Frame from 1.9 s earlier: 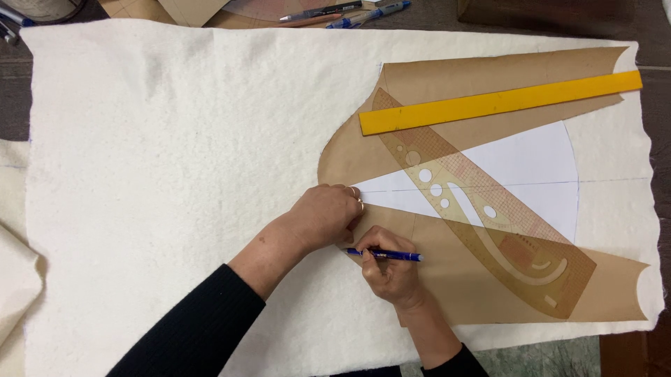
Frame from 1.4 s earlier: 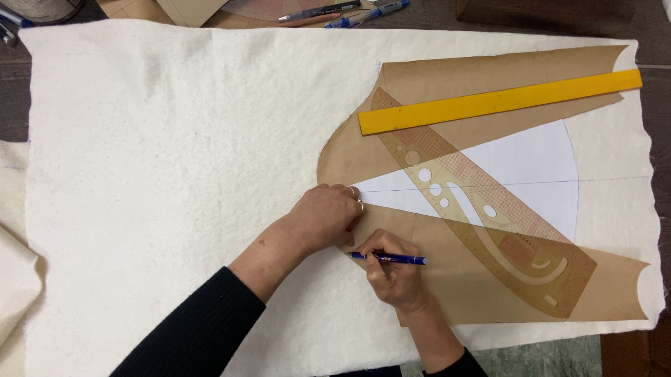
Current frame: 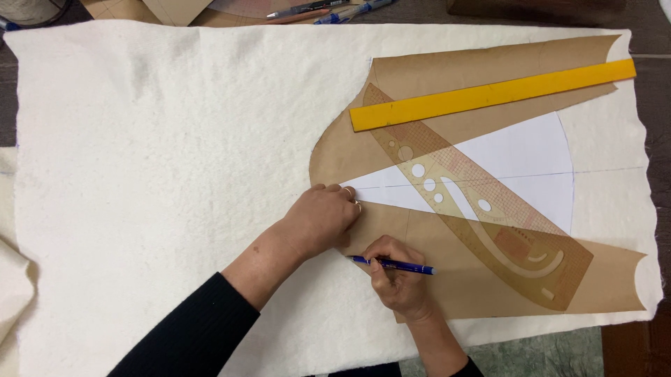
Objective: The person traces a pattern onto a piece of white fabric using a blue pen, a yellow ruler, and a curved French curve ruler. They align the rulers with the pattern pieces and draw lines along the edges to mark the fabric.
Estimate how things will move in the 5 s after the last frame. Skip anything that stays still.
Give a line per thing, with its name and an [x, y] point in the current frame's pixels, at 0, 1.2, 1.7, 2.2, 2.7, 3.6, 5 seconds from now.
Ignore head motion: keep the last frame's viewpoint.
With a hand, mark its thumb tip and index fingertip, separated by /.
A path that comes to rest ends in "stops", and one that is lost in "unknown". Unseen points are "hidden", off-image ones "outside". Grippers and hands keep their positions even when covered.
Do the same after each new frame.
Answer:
blue pen: [391, 264] [402, 272] [400, 273] [409, 281] [405, 280] [407, 284] [418, 292]
left hand: [340, 231]/[343, 223] [350, 244]/[349, 241] [352, 251]/[356, 249] [352, 251]/[355, 248] [356, 256]/[357, 247] [355, 258]/[357, 248] [366, 263]/[369, 265]
right hand: [374, 259]/[370, 261] [383, 267]/[378, 268] [381, 268]/[378, 270] [391, 277]/[384, 276] [387, 274]/[384, 276] [389, 276]/[385, 277] [401, 285]/[395, 286]

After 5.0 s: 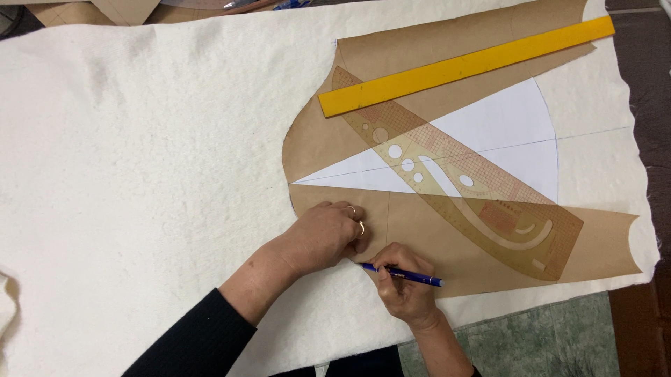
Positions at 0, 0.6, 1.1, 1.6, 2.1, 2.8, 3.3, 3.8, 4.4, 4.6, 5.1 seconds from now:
blue pen: [399, 273] [414, 284] [413, 282] [412, 280] [512, 266] [590, 163] [600, 164] [594, 158] [589, 161] stops
left hand: [351, 250]/[354, 252] [353, 241]/[353, 209] [368, 250]/[347, 189] [356, 235]/[343, 185] [357, 238]/[339, 185] [333, 218]/[328, 188] [319, 228]/[315, 197] unknown
right hand: [381, 268]/[377, 270] [393, 275]/[389, 274] [394, 275]/[390, 274] [393, 273]/[387, 270] [496, 250]/[477, 241] [576, 159]/[575, 144] [579, 163]/[583, 152] [564, 167]/[576, 156] [558, 158]/[570, 148] [555, 159]/[568, 149] [550, 160]/[563, 150]

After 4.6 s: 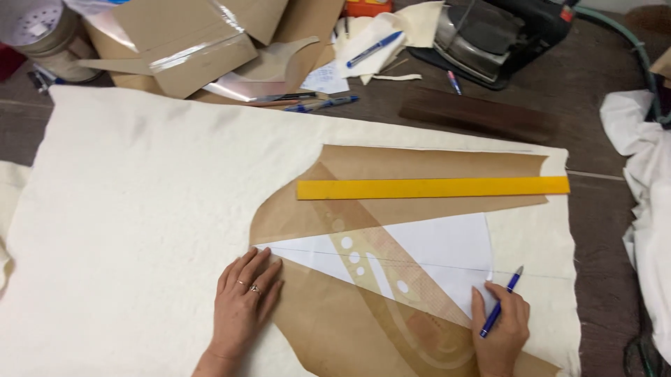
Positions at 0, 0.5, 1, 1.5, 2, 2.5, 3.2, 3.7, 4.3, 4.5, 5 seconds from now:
blue pen: [501, 302] [501, 302] [500, 303] [500, 303] [500, 303] [502, 306] [310, 367] [304, 372] [305, 375] [306, 376] outside
left hand: [278, 282]/[277, 261] [250, 261]/[244, 266] [246, 261]/[246, 271] [247, 264]/[249, 250] [293, 291]/[300, 266] [286, 312]/[308, 317] [282, 325]/[308, 316] [287, 327]/[312, 314] [287, 328]/[311, 312] [290, 331]/[311, 311] [291, 334]/[310, 312]
right hand: [477, 291]/[489, 285] [475, 290]/[486, 285] [474, 289]/[486, 285] [473, 290]/[486, 285] [475, 290]/[487, 286] [481, 296]/[488, 288] [293, 358]/[291, 351] [288, 360]/[289, 357] [290, 361]/[291, 357] [289, 363]/[291, 358] [292, 366]/[293, 363]

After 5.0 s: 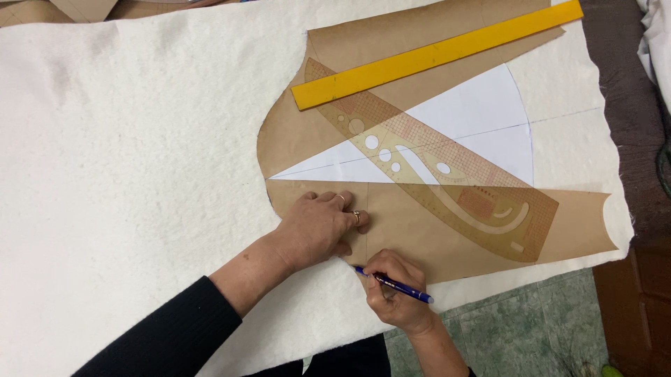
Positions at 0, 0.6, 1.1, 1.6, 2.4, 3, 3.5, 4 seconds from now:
blue pen: [393, 284] [393, 283] [387, 282] [388, 282] [395, 286] [397, 288] [401, 295] [401, 295]
left hand: [346, 254]/[358, 226] [350, 257]/[359, 224] [349, 258]/[361, 224] [349, 258]/[359, 225] [349, 257]/[361, 222] [350, 258]/[359, 223] [352, 249]/[368, 244] [357, 265]/[363, 254]
right hand: [371, 275]/[368, 273] [369, 274]/[368, 273] [365, 270]/[362, 270] [364, 271]/[363, 270] [372, 278]/[371, 275] [376, 281]/[373, 277] [381, 283]/[377, 280] [381, 285]/[377, 283]

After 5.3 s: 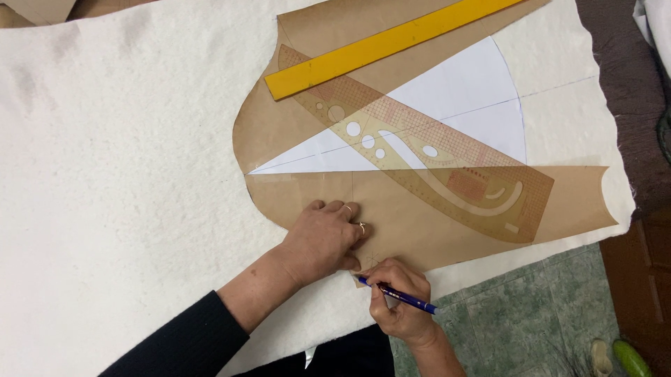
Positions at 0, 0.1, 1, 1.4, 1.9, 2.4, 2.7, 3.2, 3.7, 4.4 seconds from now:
blue pen: [396, 294] [397, 295] [399, 300] [401, 302] [411, 320] [405, 314] [404, 314] [408, 312] [425, 309] [499, 238]
left hand: [352, 269]/[352, 243] [353, 268]/[353, 243] [357, 273]/[361, 237] [357, 276]/[363, 236] [357, 283]/[364, 235] stops
right hand: [373, 285]/[371, 283] [375, 286]/[371, 286] [377, 293]/[374, 290] [380, 296]/[376, 293] [387, 308]/[385, 304] [384, 303]/[381, 300] [384, 302]/[379, 299] [388, 300]/[384, 298] [405, 297]/[400, 295] [478, 231]/[480, 209]

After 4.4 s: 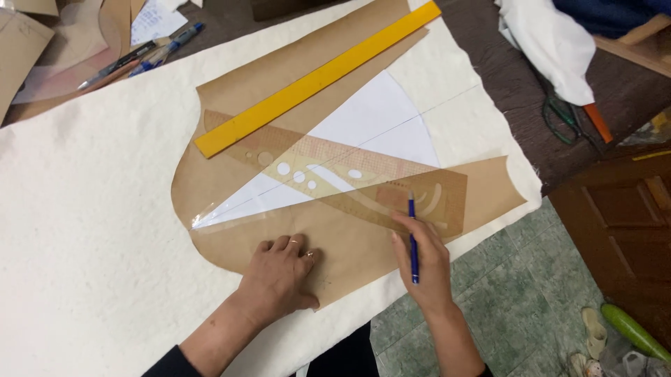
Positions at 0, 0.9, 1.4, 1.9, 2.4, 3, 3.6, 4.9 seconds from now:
blue pen: [413, 239] [337, 76] [354, 66] [574, 85] [509, 225] [445, 244] [484, 183] [541, 191]
yellow straight ruler: [319, 79] [329, 77] [337, 73] [528, 79] [457, 239] [420, 240] [416, 234] [406, 242]
left hand: [314, 309]/[314, 259] [317, 309]/[314, 262] [317, 311]/[314, 261] [311, 309]/[308, 265] [313, 307]/[308, 260] [322, 280]/[308, 265] [307, 302]/[305, 262] [306, 288]/[301, 273]
right hand: [396, 236]/[394, 217] [345, 85]/[326, 76] [356, 71]/[334, 66] [541, 91]/[547, 58] [493, 218]/[512, 204] [434, 236]/[443, 224] [475, 189]/[471, 179] [519, 194]/[521, 176]

